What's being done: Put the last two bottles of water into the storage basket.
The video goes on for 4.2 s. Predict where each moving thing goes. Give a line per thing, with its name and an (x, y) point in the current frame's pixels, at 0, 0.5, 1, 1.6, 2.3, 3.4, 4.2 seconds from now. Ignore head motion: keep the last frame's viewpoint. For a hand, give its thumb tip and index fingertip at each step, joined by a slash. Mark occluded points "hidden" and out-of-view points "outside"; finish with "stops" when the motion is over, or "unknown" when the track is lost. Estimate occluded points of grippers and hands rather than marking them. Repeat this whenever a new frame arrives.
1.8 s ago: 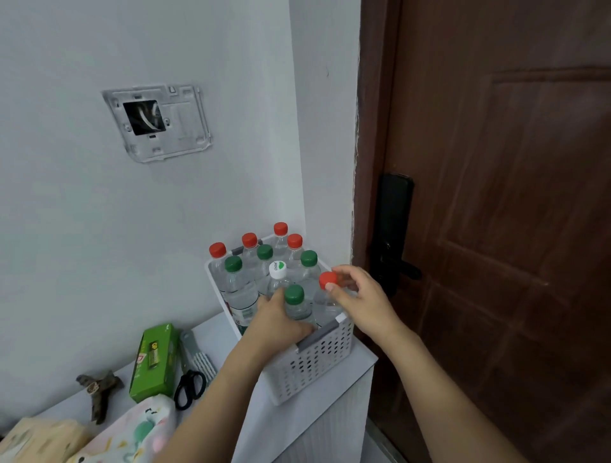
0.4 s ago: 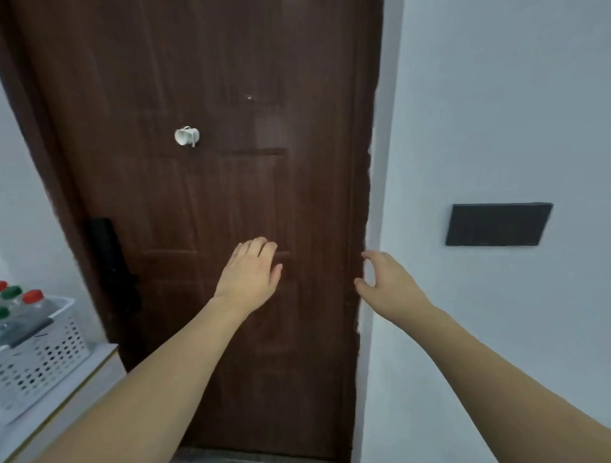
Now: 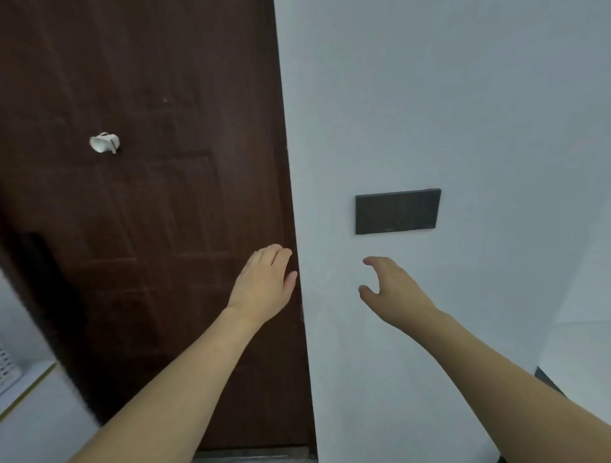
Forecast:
left hand: (292, 271)/(286, 251) (427, 280)/(414, 259) (596, 281)/(574, 259) outside outside outside outside
right hand: (362, 284)/(366, 258) (535, 294)/(525, 264) outside outside outside outside outside

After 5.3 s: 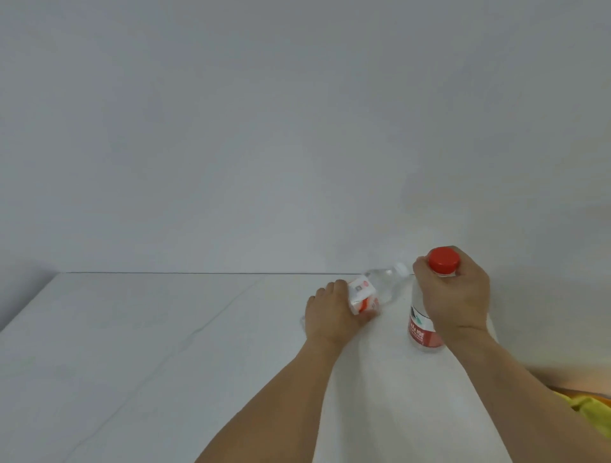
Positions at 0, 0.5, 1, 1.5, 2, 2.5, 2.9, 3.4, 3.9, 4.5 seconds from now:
white-capped Wahaha water bottle: (358, 296) (142, 287) hidden hidden hidden outside outside outside outside outside
red-capped water bottle with red and white label: (430, 305) (340, 302) outside outside outside outside outside outside outside outside
left hand: (376, 307)/(346, 293) (129, 282)/(91, 281) unknown
right hand: (423, 260)/(428, 266) (230, 192)/(270, 213) unknown

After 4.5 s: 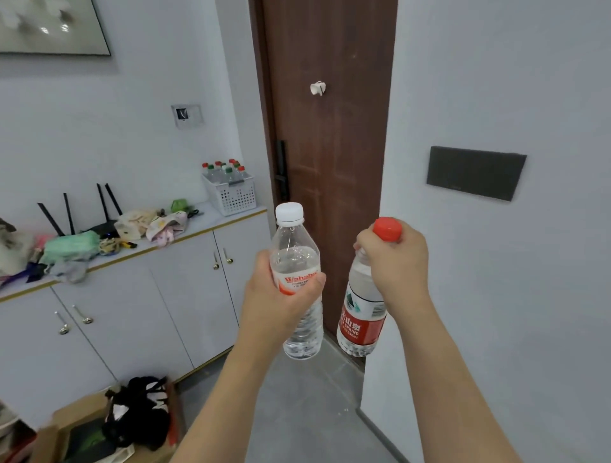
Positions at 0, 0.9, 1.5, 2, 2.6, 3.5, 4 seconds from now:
white-capped Wahaha water bottle: (297, 282) (225, 195) (216, 167) (190, 153) (189, 146) (214, 172) (212, 175)
red-capped water bottle with red and white label: (367, 290) (264, 200) (251, 174) (222, 159) (215, 157) (216, 179) (217, 181)
left hand: (322, 277)/(294, 257) (237, 189)/(224, 182) (226, 161)/(215, 157) (194, 147)/(188, 147) (192, 140)/(185, 141) (217, 174)/(215, 167) (216, 171)/(214, 167)
right hand: (362, 235)/(366, 244) (263, 170)/(264, 174) (249, 153)/(252, 157) (223, 142)/(225, 144) (217, 143)/(217, 143) (212, 172)/(219, 176) (211, 177)/(218, 176)

